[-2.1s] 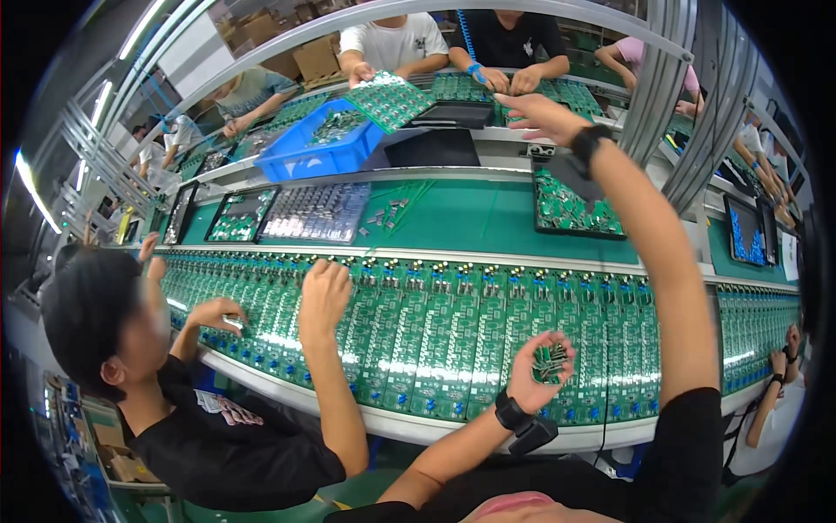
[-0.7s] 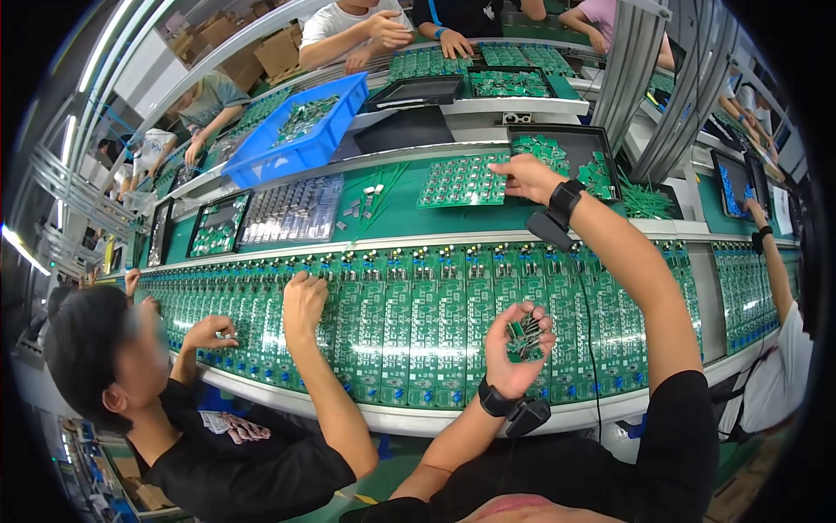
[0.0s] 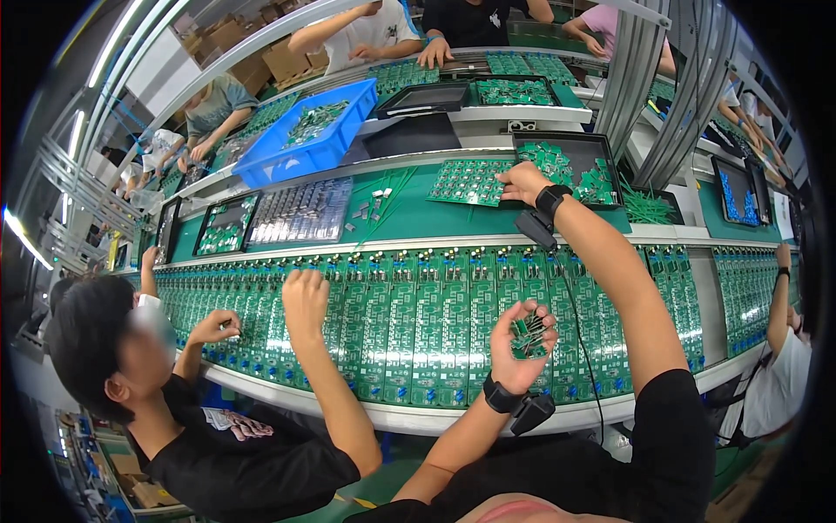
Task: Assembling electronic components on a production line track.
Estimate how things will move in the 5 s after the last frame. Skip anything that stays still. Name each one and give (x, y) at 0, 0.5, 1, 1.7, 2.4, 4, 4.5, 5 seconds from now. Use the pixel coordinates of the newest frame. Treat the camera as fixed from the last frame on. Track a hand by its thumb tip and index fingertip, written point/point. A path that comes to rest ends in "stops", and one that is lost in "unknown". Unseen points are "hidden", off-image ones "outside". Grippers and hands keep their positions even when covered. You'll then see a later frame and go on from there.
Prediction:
green panel of small circuit boards: (470, 182) (468, 180) (464, 170) (458, 151) (460, 151) (464, 155) stops
right hand: (494, 174)/(500, 175) (493, 169)/(495, 173) (497, 149)/(492, 152) (502, 139)/(494, 144) (505, 140)/(498, 145) (509, 144)/(501, 151) stops

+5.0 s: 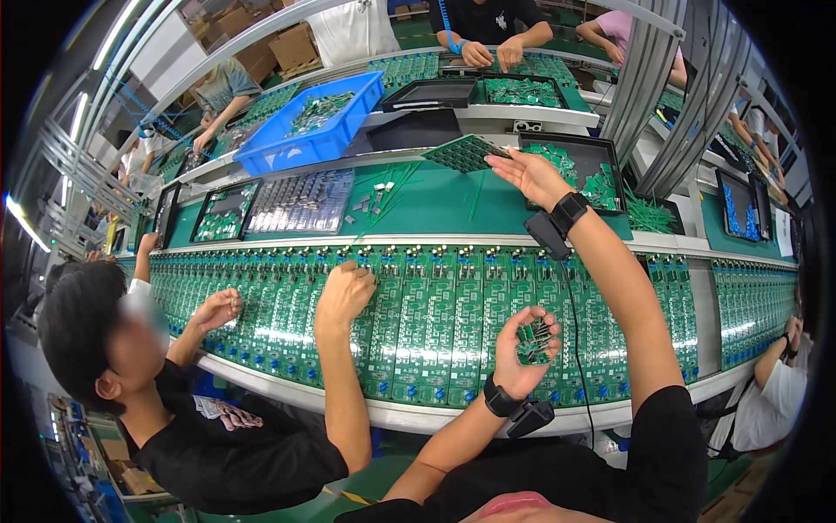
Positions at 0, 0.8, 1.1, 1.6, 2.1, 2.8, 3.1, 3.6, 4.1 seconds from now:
green panel of small circuit boards: (464, 153) (479, 200) (479, 200) (491, 156) (484, 162) (456, 174) (452, 173) stops
right hand: (511, 147)/(504, 152) (517, 195)/(516, 194) (512, 198)/(516, 193) (519, 177)/(526, 167) (519, 176)/(523, 165) (482, 175)/(487, 173) stops

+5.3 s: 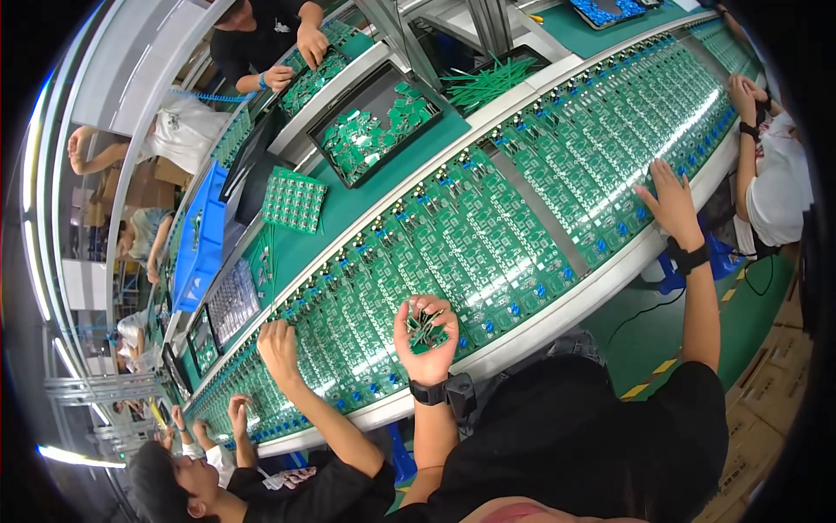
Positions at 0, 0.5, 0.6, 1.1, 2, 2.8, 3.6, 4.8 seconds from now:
handful of small green circuit boards: (426, 328) (444, 309) (449, 299) (487, 277) (476, 275) (476, 274) (481, 273) hidden
small green circuit board: hidden hidden hidden hidden hidden (484, 280) (582, 146) (568, 104)
left hand: (402, 306)/(408, 306) (425, 286)/(432, 280) (431, 275)/(438, 267) (476, 251)/(488, 243) (461, 255)/(475, 251) (458, 250)/(473, 246) (465, 248)/(475, 248) unknown
right hand: (641, 189)/(655, 164) (638, 198)/(646, 170) (640, 199)/(646, 170) (508, 288)/(495, 263) (491, 290)/(490, 280) (496, 282)/(489, 273) (583, 147)/(581, 134) (574, 107)/(569, 103)

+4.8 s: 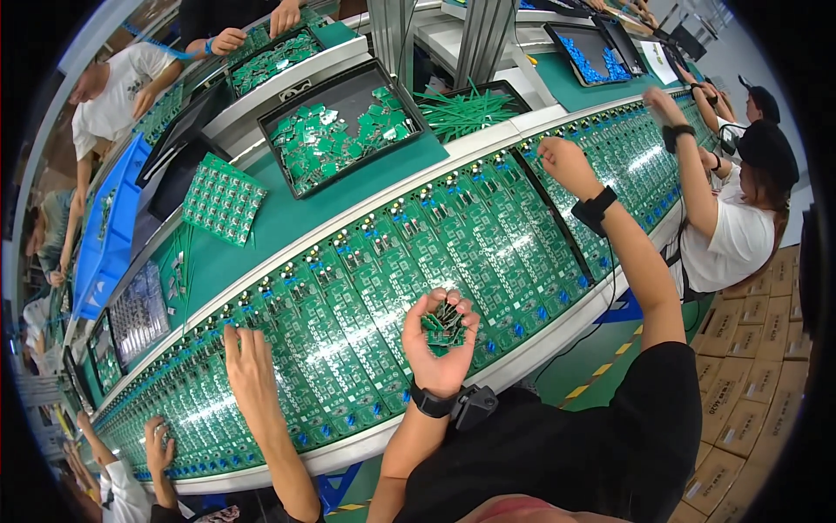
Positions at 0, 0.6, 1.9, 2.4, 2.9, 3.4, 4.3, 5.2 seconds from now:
small green circuit board: hidden hidden (466, 310) (542, 174) (538, 160) (532, 165) (529, 155) (529, 156)
right hand: (545, 159)/(541, 154) (536, 164)/(534, 158) (486, 322)/(477, 317) (549, 181)/(541, 173) (542, 165)/(537, 152) stops

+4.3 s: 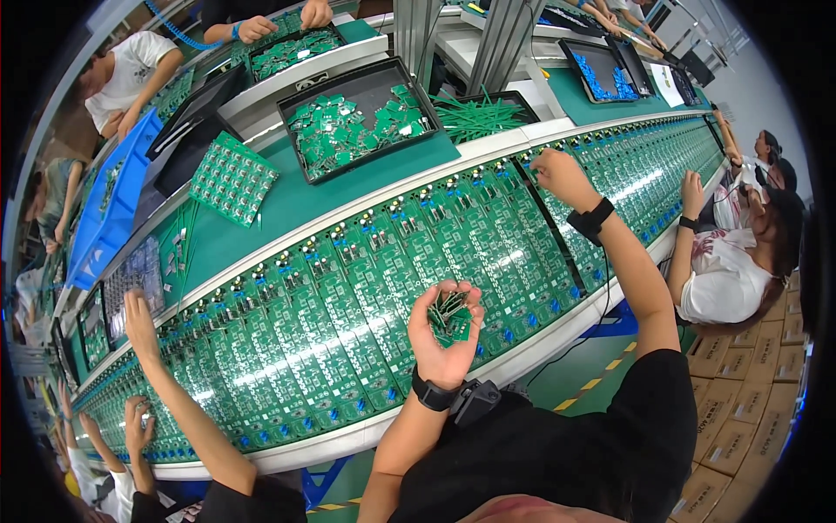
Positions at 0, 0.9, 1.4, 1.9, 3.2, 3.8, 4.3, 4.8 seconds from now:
handful of small green circuit boards: (449, 316) (455, 317) (453, 312) (455, 304) (512, 325) (508, 327) stops
small green circuit board: hidden hidden hidden hidden (533, 310) (580, 269) (557, 160) (551, 159)
left hand: (435, 289)/(448, 290) (441, 289)/(454, 290) (438, 284)/(453, 283) (443, 276)/(465, 249) (503, 301)/(523, 277) (502, 300)/(518, 279) (495, 306)/(513, 292) (494, 307)/(512, 294)
right hand: (541, 174)/(534, 168) (543, 176)/(537, 168) (540, 175)/(533, 167) (534, 181)/(528, 164) (541, 317)/(540, 305) (565, 269)/(565, 261) (556, 166)/(555, 159) (552, 166)/(553, 161)

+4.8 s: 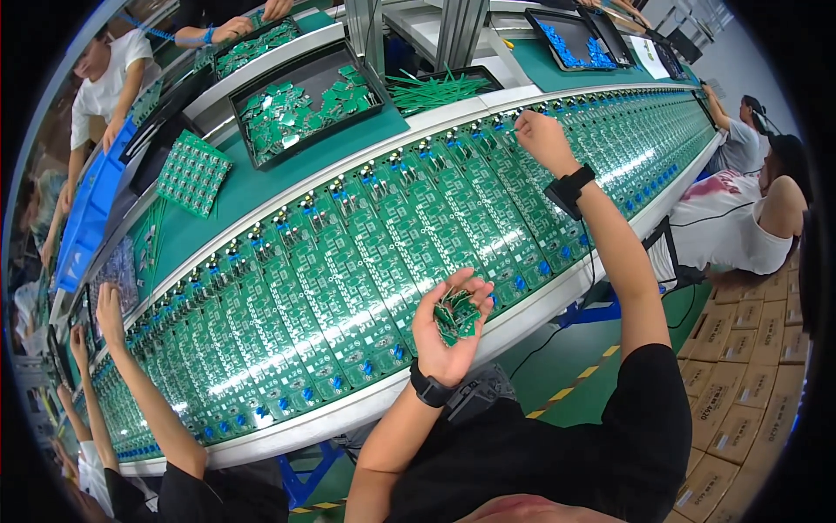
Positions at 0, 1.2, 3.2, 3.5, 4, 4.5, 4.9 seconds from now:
handful of small green circuit boards: (457, 314) (449, 310) (460, 300) (452, 278) (434, 295) (433, 302) (419, 295)
small green circuit board: hidden hidden hidden (468, 270) (454, 280) (455, 277) (475, 239)
left hand: (442, 285)/(464, 271) (430, 283)/(452, 270) (444, 282)/(446, 260) (426, 257)/(446, 245) (410, 276)/(432, 266) (417, 279)/(434, 274) (410, 268)/(422, 259)
right hand: (519, 134)/(520, 129) (501, 231)/(499, 217) (458, 293)/(456, 276) (460, 276)/(463, 267) (456, 282)/(462, 275) (454, 277)/(449, 263) (464, 247)/(454, 222)

